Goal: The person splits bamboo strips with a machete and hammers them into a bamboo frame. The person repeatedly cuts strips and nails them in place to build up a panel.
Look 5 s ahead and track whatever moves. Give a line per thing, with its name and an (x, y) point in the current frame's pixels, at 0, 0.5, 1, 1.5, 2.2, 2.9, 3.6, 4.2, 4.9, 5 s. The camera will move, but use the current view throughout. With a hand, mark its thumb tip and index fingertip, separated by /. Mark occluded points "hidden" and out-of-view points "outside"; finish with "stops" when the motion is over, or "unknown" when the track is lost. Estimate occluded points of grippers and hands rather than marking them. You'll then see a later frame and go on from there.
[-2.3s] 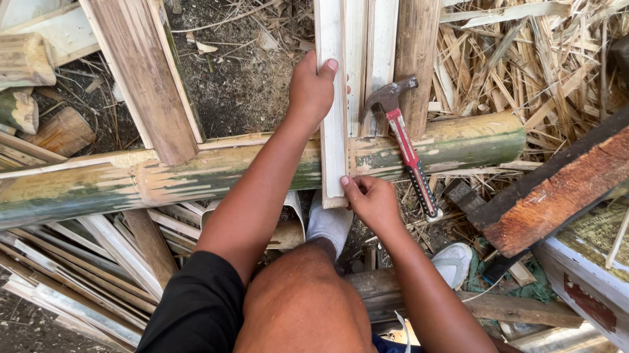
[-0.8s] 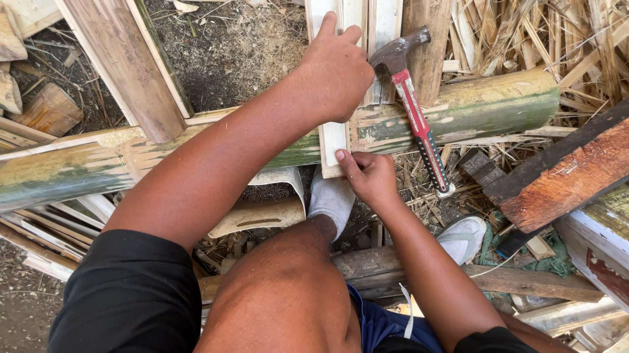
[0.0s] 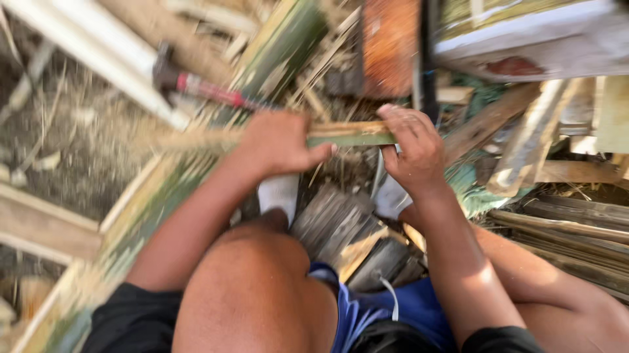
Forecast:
wide split bamboo slat: (275, 137) (344, 85) (373, 107) (382, 121) (373, 128) (381, 121) (380, 108) (368, 106) (357, 109) (361, 111)
machete with black and blue handle: (429, 39) (414, 51) (453, 75) (403, 79) (390, 87) (428, 76) (439, 60) (396, 60) (378, 60) (383, 60)
left hand: (333, 152)/(302, 135) (339, 94)/(322, 121) (377, 109)/(354, 133) (383, 127)/(363, 142) (367, 142)/(341, 156) (344, 154)/(337, 139) (317, 149)/(316, 139) (300, 163)/(300, 153) (303, 161)/(301, 154) (304, 171)/(302, 159)
right hand: (391, 140)/(384, 113) (409, 122)/(432, 107) (417, 142)/(428, 140) (393, 153)/(399, 145) (377, 168)/(385, 168) (396, 154)/(402, 150) (401, 137)/(409, 134) (380, 141)/(390, 142) (371, 145)/(383, 146) (377, 144)/(390, 140)

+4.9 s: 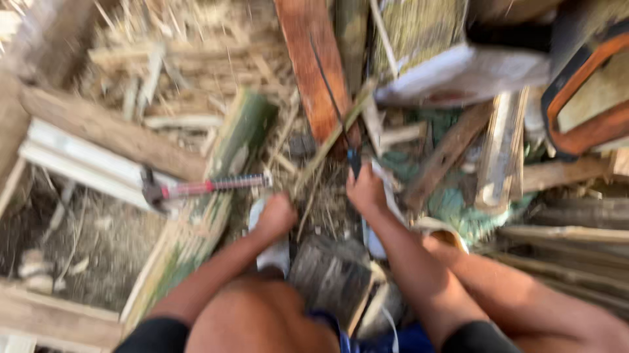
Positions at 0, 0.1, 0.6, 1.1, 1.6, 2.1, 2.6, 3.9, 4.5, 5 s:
wide split bamboo slat: (329, 142) (332, 144) (336, 140) (345, 140) (301, 174) (258, 179) (289, 183) (289, 181) (288, 191) (302, 169)
machete with black and blue handle: (331, 98) (333, 97) (323, 84) (331, 85) (338, 99) (334, 97) (349, 122) (298, 122) (316, 123) (347, 116)
left hand: (291, 200)/(288, 195) (292, 209)/(289, 199) (292, 208)/(290, 198) (295, 210)/(291, 201) (293, 192)/(301, 198) (258, 214)/(251, 193) (299, 197)/(291, 165) (297, 198)/(284, 165) (295, 200)/(285, 168) (295, 199)/(275, 191)
right hand: (349, 171)/(361, 170) (352, 170)/(364, 163) (355, 168)/(366, 160) (359, 166)/(370, 158) (358, 163)/(371, 155) (361, 157)/(374, 142) (360, 185)/(368, 176) (338, 183)/(347, 172) (342, 173)/(354, 167) (351, 179)/(359, 179)

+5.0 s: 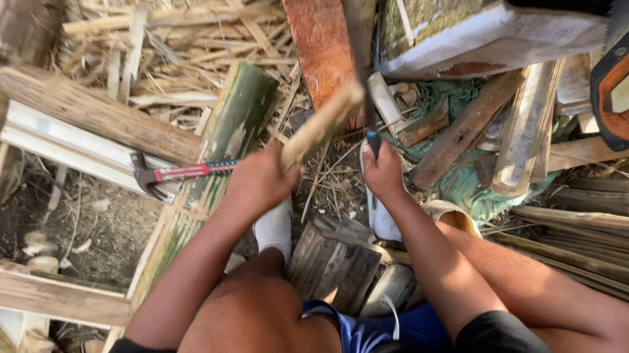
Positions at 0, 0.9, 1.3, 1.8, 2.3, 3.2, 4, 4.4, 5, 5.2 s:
wide split bamboo slat: (310, 135) (288, 138) (284, 145) (283, 152) (288, 160) (280, 157) (226, 118) (198, 139) (156, 163) (147, 179)
machete with black and blue handle: (364, 74) (360, 77) (344, 71) (333, 72) (325, 65) (324, 63) (355, 42) stops
left hand: (301, 169)/(279, 159) (331, 116)/(310, 107) (322, 119)/(306, 112) (322, 125)/(308, 119) (327, 127)/(314, 123) (323, 118)/(309, 116) (236, 108)/(242, 110) (178, 181)/(160, 170) (164, 200)/(170, 192) (150, 180)/(157, 177)
right hand: (363, 148)/(372, 147) (363, 151)/(366, 148) (359, 148)/(369, 136) (354, 146)/(365, 137) (353, 143)/(365, 134) (353, 148)/(362, 134) (302, 153)/(301, 121) (251, 173)/(251, 172) (207, 96)/(187, 80) (237, 145)/(231, 125)

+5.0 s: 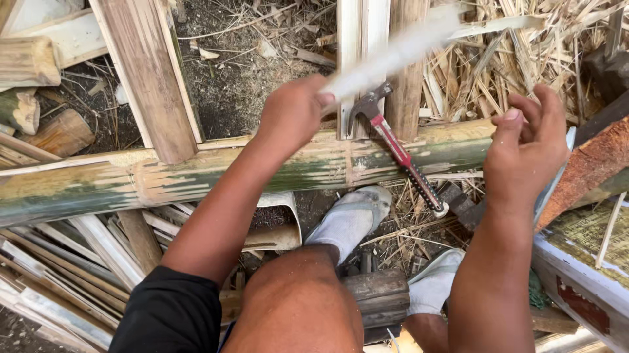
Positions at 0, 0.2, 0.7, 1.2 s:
wide split bamboo slat: (369, 74) (323, 57) (324, 60) (324, 72)
left hand: (326, 99)/(330, 96) (326, 63)/(323, 63) (326, 58)/(327, 56) (304, 135)/(308, 141)
right hand: (502, 118)/(515, 94) (418, 141)/(430, 123) (393, 164)/(413, 139) (395, 161)/(409, 151)

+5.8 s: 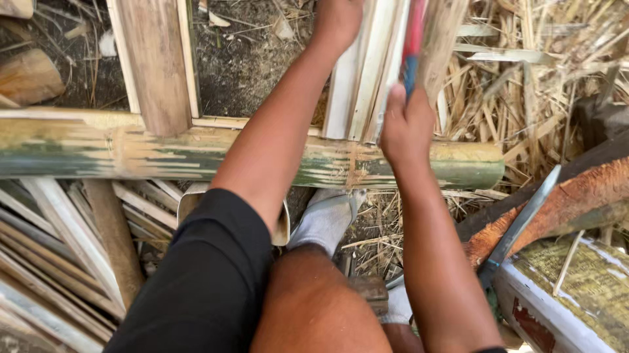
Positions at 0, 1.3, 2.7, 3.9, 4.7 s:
wide split bamboo slat: (346, 59) (356, 79) (357, 85) (355, 80) (359, 68)
red-handled claw hammer: (415, 29) (378, 178) (381, 187) (415, 210) (369, 178)
left hand: outside (270, 206)/(273, 196) (345, 127)/(342, 127) (357, 85)/(358, 75) (351, 89)/(347, 75)
right hand: (398, 79)/(401, 90) (372, 215)/(376, 218) (375, 225)/(380, 224) (379, 231)/(383, 217) (375, 212)/(382, 208)

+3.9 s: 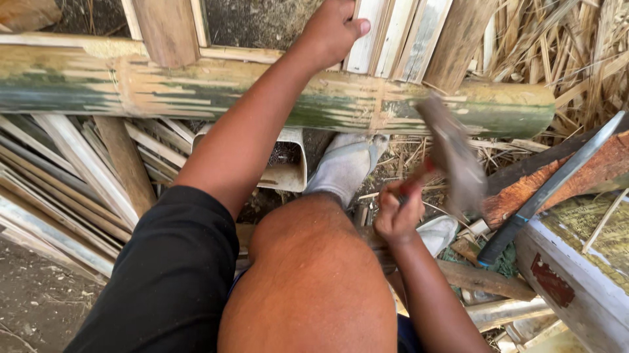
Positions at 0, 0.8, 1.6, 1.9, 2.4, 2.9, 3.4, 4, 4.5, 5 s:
wide split bamboo slat: (369, 20) (374, 5) outside stops
narrow split bamboo slat: hidden hidden (54, 255) (53, 229) outside (307, 38) (363, 8) (368, 5) (365, 6) (400, 9)
red-handled claw hammer: (428, 169) (380, 134) (355, 99) (339, 118) (378, 92) (435, 73) (434, 89) stops
left hand: (371, 22)/(372, 11) (363, 28)/(359, 11) (133, 172)/(126, 162) (110, 248)/(97, 244) (20, 259)/outside (309, 30)/(304, 4) (355, 11)/outside (375, 40)/(392, 28) (353, 53)/(357, 45) (385, 72)/(388, 63)
right hand: (387, 189)/(392, 175) (384, 171)/(392, 168) (331, 163)/(335, 144) (263, 178)/(269, 161) (354, 142)/(367, 129) (422, 125)/(451, 111) (338, 132)/(337, 155) (336, 125)/(338, 149) (334, 123)/(334, 145) (367, 138)/(366, 148)

